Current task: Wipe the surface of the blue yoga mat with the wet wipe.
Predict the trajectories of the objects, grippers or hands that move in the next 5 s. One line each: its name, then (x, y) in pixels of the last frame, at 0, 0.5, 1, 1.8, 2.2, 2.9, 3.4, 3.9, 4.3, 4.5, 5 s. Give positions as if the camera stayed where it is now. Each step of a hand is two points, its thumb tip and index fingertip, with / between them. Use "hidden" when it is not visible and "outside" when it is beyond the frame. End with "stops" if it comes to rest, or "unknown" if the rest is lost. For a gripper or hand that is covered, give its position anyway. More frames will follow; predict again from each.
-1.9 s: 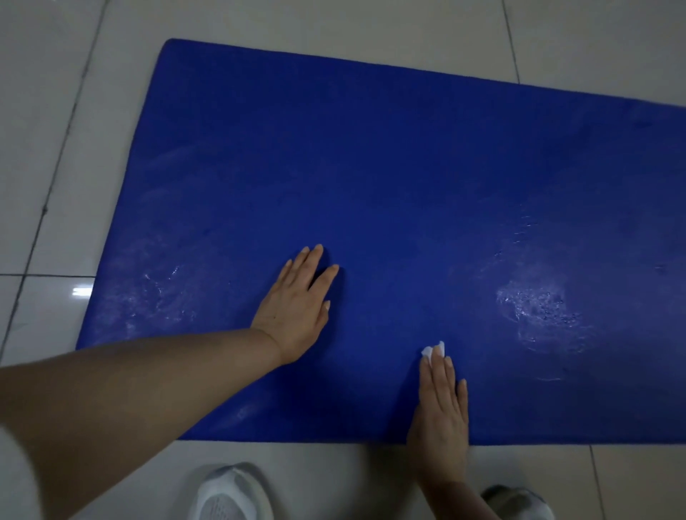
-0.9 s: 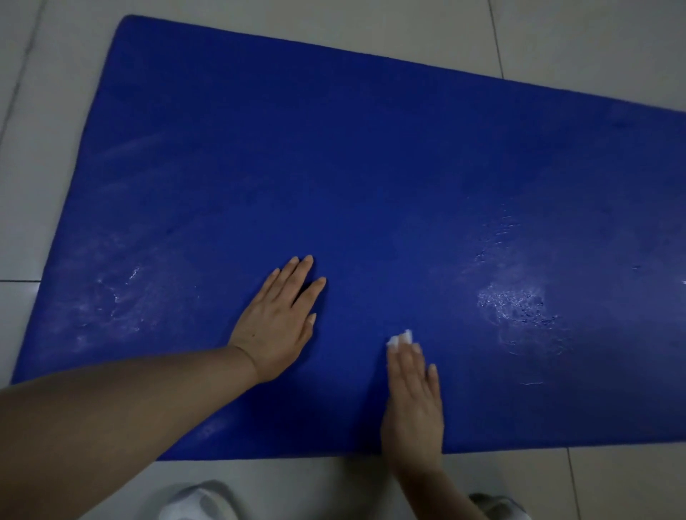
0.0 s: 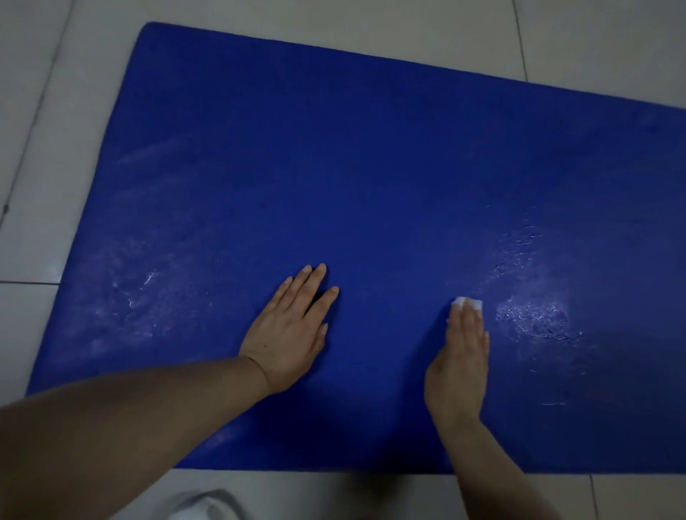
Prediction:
white wet wipe: (467, 305) (464, 284) (438, 262) (458, 236) (463, 203) (460, 159) (428, 135) (405, 114) (421, 93) (487, 86) (469, 77)
left hand: (321, 321)/(326, 287) (321, 320)/(326, 287) (321, 320)/(329, 286) (334, 289)/(339, 263) (351, 231)/(350, 218) (347, 235)/(354, 227) (349, 236)/(355, 227) (349, 234)/(356, 229) (350, 235)/(357, 228) (350, 235)/(358, 218) (352, 227)/(360, 218)
right hand: (454, 359)/(462, 306) (453, 338)/(459, 285) (426, 313)/(436, 261) (439, 280)/(452, 233) (459, 242)/(468, 199) (465, 201)/(467, 158) (416, 181)/(421, 135) (411, 158)/(403, 115) (422, 134)/(413, 91) (483, 124)/(493, 87) (476, 95)/(475, 60)

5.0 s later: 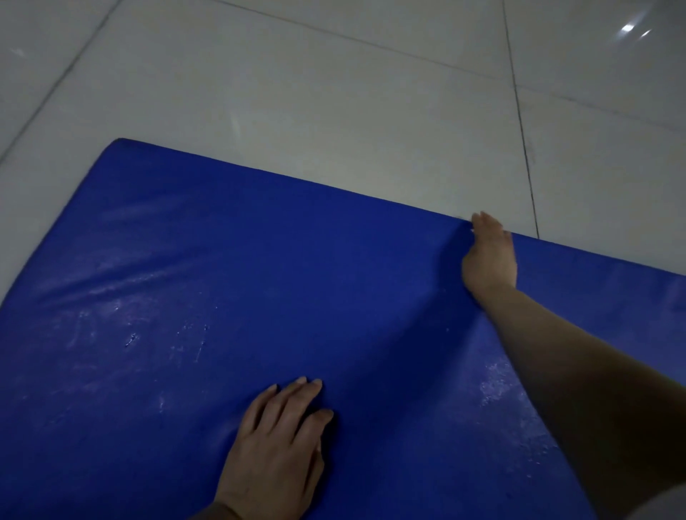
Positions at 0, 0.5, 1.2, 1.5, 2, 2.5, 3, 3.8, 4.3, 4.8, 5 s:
white wet wipe: (476, 229) (460, 226) (436, 221) (437, 220) (439, 222) (443, 220) (403, 228) (474, 232) (498, 247) (495, 270) (426, 266)
left hand: (316, 429)/(330, 412) (314, 424)/(329, 411) (312, 430)/(326, 417) (332, 386)/(344, 359) (362, 353)/(353, 320) stops
right hand: (482, 252)/(483, 212) (464, 258)/(469, 221) (435, 264)/(429, 218) (434, 263)/(430, 217) (441, 261)/(435, 213) (452, 266)/(437, 215) (415, 266)/(397, 222) (483, 270)/(481, 225) (500, 282)/(513, 238) (501, 312)/(504, 259) (414, 328)/(419, 274)

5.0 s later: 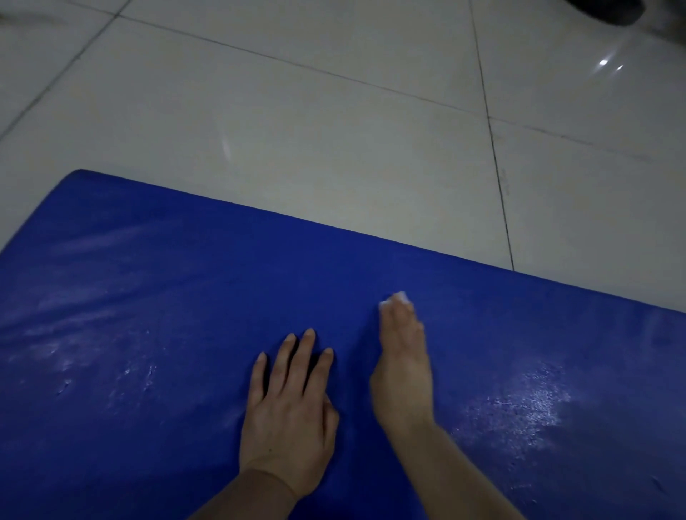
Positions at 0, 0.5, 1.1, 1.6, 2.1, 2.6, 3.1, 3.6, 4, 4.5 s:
white wet wipe: (396, 300) (396, 315) (384, 318) (384, 316) (455, 361) (491, 407) (516, 425) (508, 450) (507, 476) (499, 499)
left hand: (324, 399)/(319, 360) (324, 399)/(319, 360) (324, 396)/(321, 351) (321, 401)/(327, 365) (315, 445)/(309, 400) (307, 445)/(310, 399) (308, 443)/(310, 397) (294, 501)/(309, 451) (290, 513)/(309, 461) (290, 512)/(307, 461)
right hand: (384, 366)/(388, 309) (384, 373)/(391, 318) (372, 383)/(376, 319) (361, 387)/(373, 326) (462, 416)/(451, 354) (479, 454)/(491, 396) (508, 473)/(520, 412) (501, 505)/(514, 437) outside/(518, 470) outside/(505, 489)

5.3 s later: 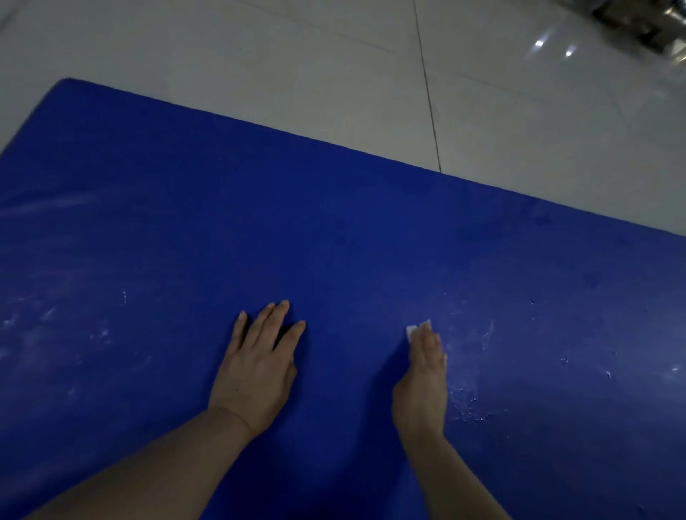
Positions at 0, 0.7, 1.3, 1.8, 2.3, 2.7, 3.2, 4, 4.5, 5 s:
white wet wipe: (418, 330) (351, 342) (366, 347) (415, 362) (439, 371) (415, 369) (434, 362) (392, 406) (427, 413) (413, 438)
left hand: (280, 364)/(292, 323) (276, 360)/(290, 323) (282, 370)/(295, 341) (283, 395)/(299, 364) (284, 395)/(298, 365) (283, 394)/(298, 364) (286, 394)/(300, 366) (281, 416)/(289, 379) (285, 411)/(291, 378) (286, 410)/(290, 378)
right hand: (420, 380)/(414, 321) (358, 416)/(346, 349) (373, 424)/(360, 355) (419, 423)/(409, 361) (441, 431)/(434, 366) (424, 438)/(413, 371) (438, 425)/(430, 360) (402, 487)/(393, 411) (432, 483)/(430, 418) (427, 517)/(412, 440)

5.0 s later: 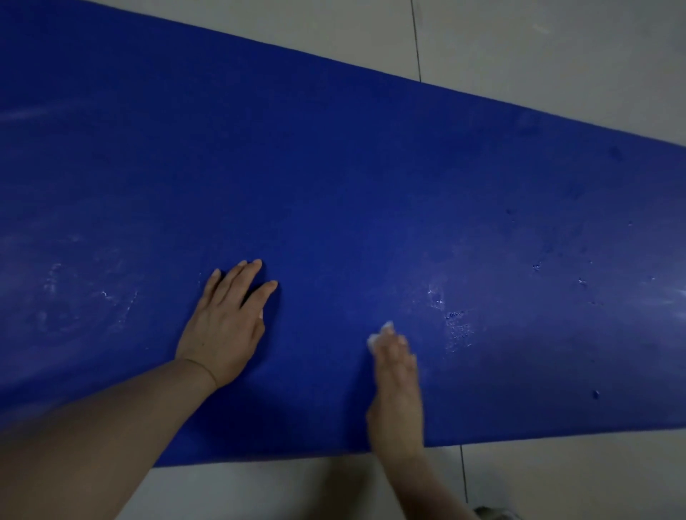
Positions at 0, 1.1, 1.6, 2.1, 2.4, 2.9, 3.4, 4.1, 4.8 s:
white wet wipe: (381, 336) (455, 351) (435, 338) (401, 327) (428, 323) (432, 331) (398, 325) (395, 324) (401, 313)
left hand: (256, 308)/(261, 284) (262, 332)/(267, 304) (258, 331)/(269, 300) (263, 332)/(270, 301) (259, 339)/(269, 301) (302, 341)/(318, 297) (311, 335)/(317, 302) (311, 331)/(317, 301) (278, 327)/(257, 285)
right hand: (391, 399)/(378, 335) (447, 405)/(454, 347) (425, 390)/(434, 336) (394, 386)/(398, 328) (420, 373)/(421, 320) (427, 394)/(433, 332) (404, 375)/(395, 327) (399, 377)/(387, 328) (422, 368)/(401, 322)

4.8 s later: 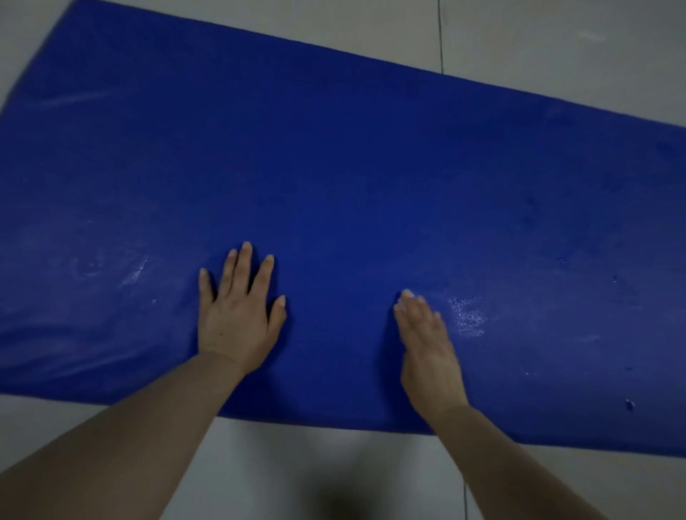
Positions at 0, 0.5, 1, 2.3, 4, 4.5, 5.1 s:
white wet wipe: (405, 295) (429, 293) (453, 312) (439, 342) hidden hidden hidden
left hand: (278, 295)/(262, 254) (258, 295)/(242, 259) (258, 296)/(241, 260) (323, 315)/(329, 278) stops
right hand: (424, 354)/(404, 304) (443, 340)/(434, 291) (462, 356)/(458, 305) (442, 354)/(430, 351) (410, 344)/(401, 297) (423, 311)/(422, 271) (467, 266)/(474, 225)

